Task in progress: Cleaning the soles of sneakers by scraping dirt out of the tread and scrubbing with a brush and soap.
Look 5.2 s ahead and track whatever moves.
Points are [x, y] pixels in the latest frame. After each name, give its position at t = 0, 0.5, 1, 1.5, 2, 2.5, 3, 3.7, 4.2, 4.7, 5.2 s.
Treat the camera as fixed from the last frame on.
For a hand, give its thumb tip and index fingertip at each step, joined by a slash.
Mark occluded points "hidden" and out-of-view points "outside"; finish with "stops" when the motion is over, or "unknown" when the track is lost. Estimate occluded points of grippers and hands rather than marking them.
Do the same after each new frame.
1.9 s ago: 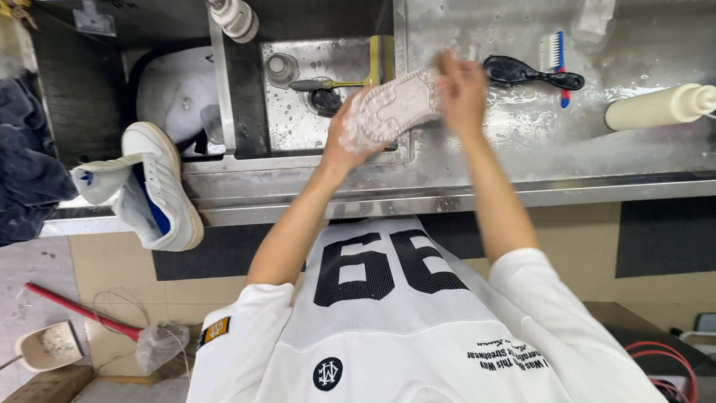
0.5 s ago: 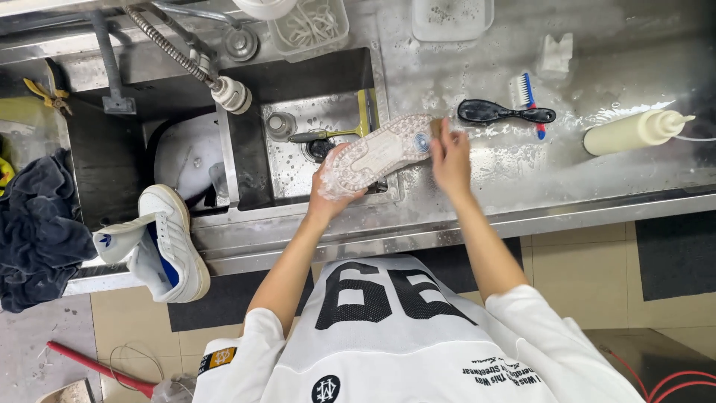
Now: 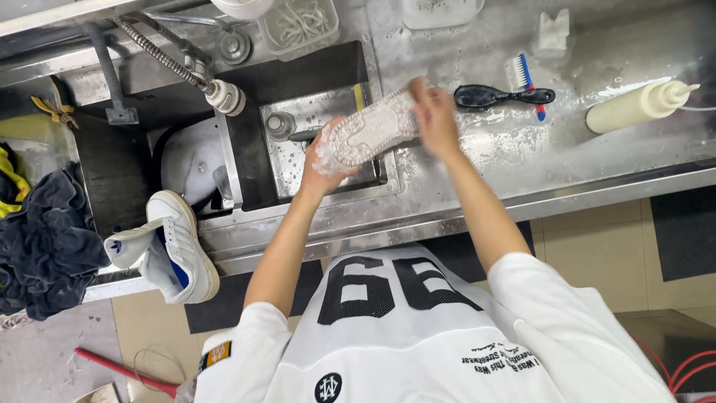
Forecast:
white sneaker with brown sole: [367, 133] [380, 128] [382, 136] [378, 131] [372, 140] [374, 156] [370, 159] [371, 160] [376, 144] [308, 174] [264, 206]
wooden scrub brush with white bristles: [418, 94] [364, 123] [412, 108] [379, 140] [377, 132] [431, 117] [417, 143] [410, 137] [415, 100] [388, 113] [201, 131]
left hand: [362, 167]/[346, 117] [376, 160]/[359, 110] [377, 165]/[360, 115] [376, 166]/[357, 117] [378, 168]/[354, 122] [371, 191]/[351, 145] [363, 198]/[337, 154] [366, 196]/[340, 151] [376, 178]/[350, 134] [316, 209]/[274, 172] [289, 218]/[258, 182]
right hand: [419, 104]/[421, 85] [361, 134]/[358, 108] [399, 124]/[392, 102] [384, 153]/[375, 132] [387, 136]/[378, 118] [418, 121]/[417, 102] [416, 154]/[419, 132] [414, 141]/[412, 118] [410, 119]/[401, 95] [385, 120]/[379, 94] [184, 126]/[185, 105]

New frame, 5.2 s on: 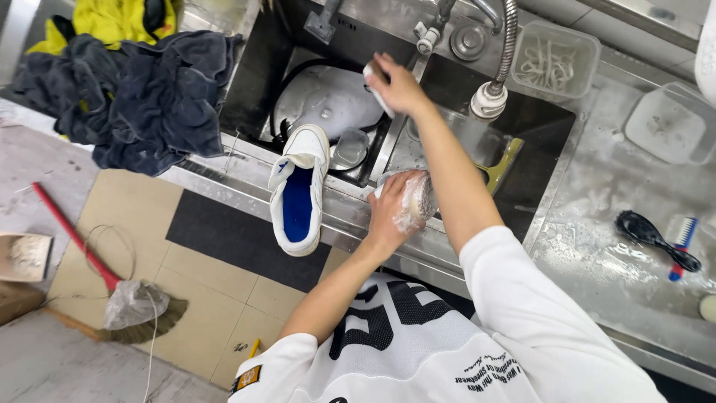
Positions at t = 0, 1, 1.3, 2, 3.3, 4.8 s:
white sneaker with brown sole: [409, 198] [421, 183] [448, 166] [480, 146] [452, 142] [411, 178]
wooden scrub brush with white bristles: [378, 85] [460, 146] [487, 177] [501, 211] [502, 211] [467, 144]
left hand: [425, 224]/[422, 175] [430, 212]/[427, 165] [452, 192]/[448, 143] [458, 161]/[476, 121] [437, 171]/[428, 126] [397, 217]/[380, 178]
right hand: [372, 71]/[380, 51] [473, 131]/[459, 129] [494, 161]/[497, 145] [501, 207]/[515, 189] [500, 207]/[515, 190] [477, 123]/[455, 123]

